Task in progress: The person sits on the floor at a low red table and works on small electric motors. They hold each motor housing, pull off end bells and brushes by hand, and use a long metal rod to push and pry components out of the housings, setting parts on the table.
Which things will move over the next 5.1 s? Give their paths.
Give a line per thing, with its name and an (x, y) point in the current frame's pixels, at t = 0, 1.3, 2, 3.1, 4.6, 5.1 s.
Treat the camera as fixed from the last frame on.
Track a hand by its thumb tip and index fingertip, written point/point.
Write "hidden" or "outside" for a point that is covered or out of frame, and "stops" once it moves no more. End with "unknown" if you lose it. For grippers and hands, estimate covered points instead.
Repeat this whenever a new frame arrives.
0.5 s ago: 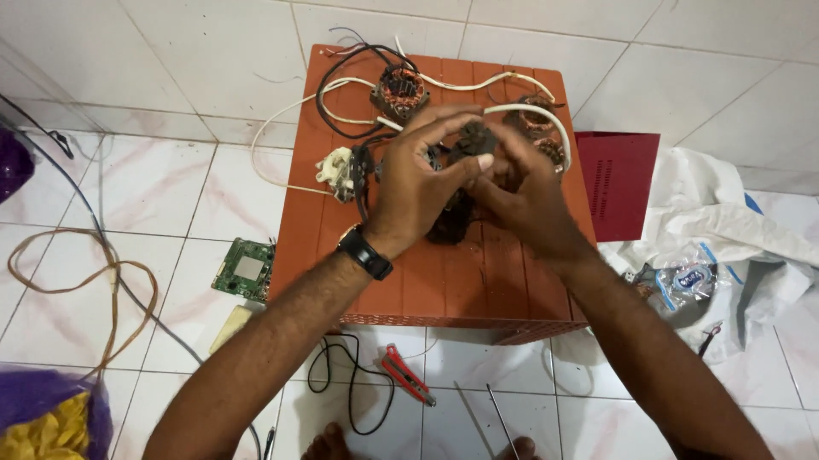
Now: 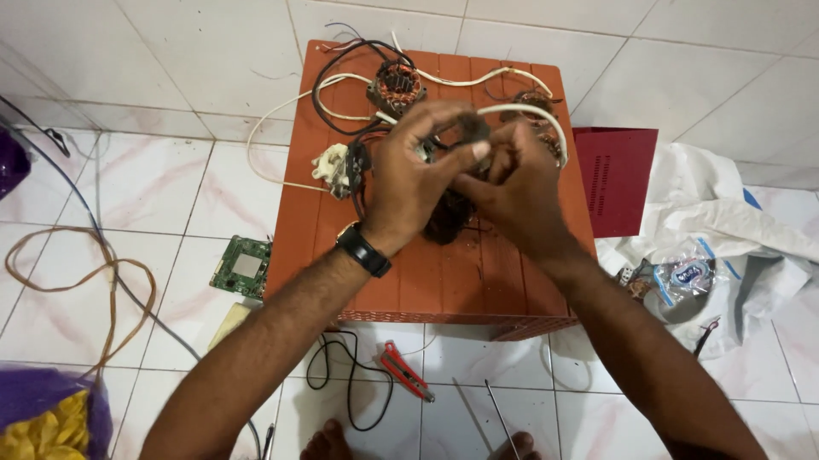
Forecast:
small dark fan impeller: (471, 129) (421, 216) hidden hidden (397, 270) (397, 270)
motor rotor with steel shaft: (490, 158) (489, 156) (484, 150) (486, 156) (487, 138) (488, 140)
left hand: (484, 143)/(469, 106) (411, 239)/(427, 207) (402, 264)/(397, 246) (481, 183)/(480, 162) (461, 175)/(458, 187) (468, 181)/(472, 178)
right hand: (449, 173)/(474, 138) (505, 174)/(494, 131) (496, 166)/(494, 128) (472, 171)/(498, 146) (493, 148)/(493, 144) (493, 144)/(489, 132)

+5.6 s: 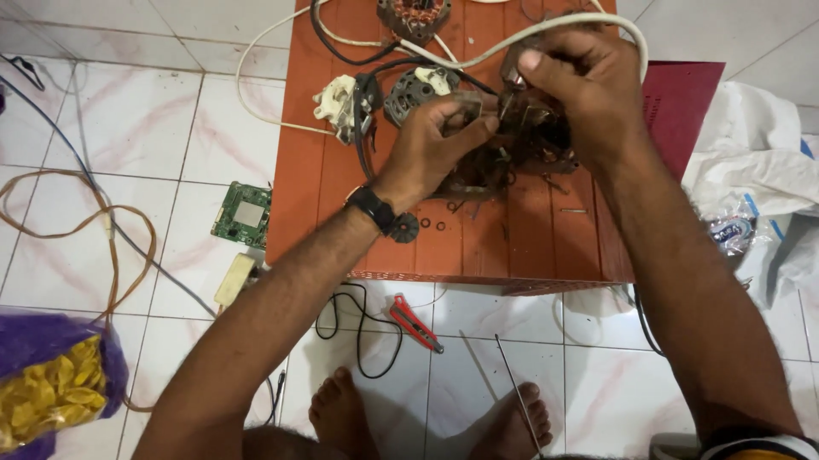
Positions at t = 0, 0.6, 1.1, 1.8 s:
motor rotor with steel shaft: (520, 66) outside (687, 61) (645, 35)
metal motor end bracket: (490, 112) (462, 125) (465, 123) (453, 112)
left hand: (493, 133)/(498, 111) (476, 149)/(491, 100) (475, 144)/(467, 148) (448, 128)/(433, 141)
right hand: (528, 63)/(526, 57) outside (699, 51)/(681, 51) (663, 27)/(644, 5)

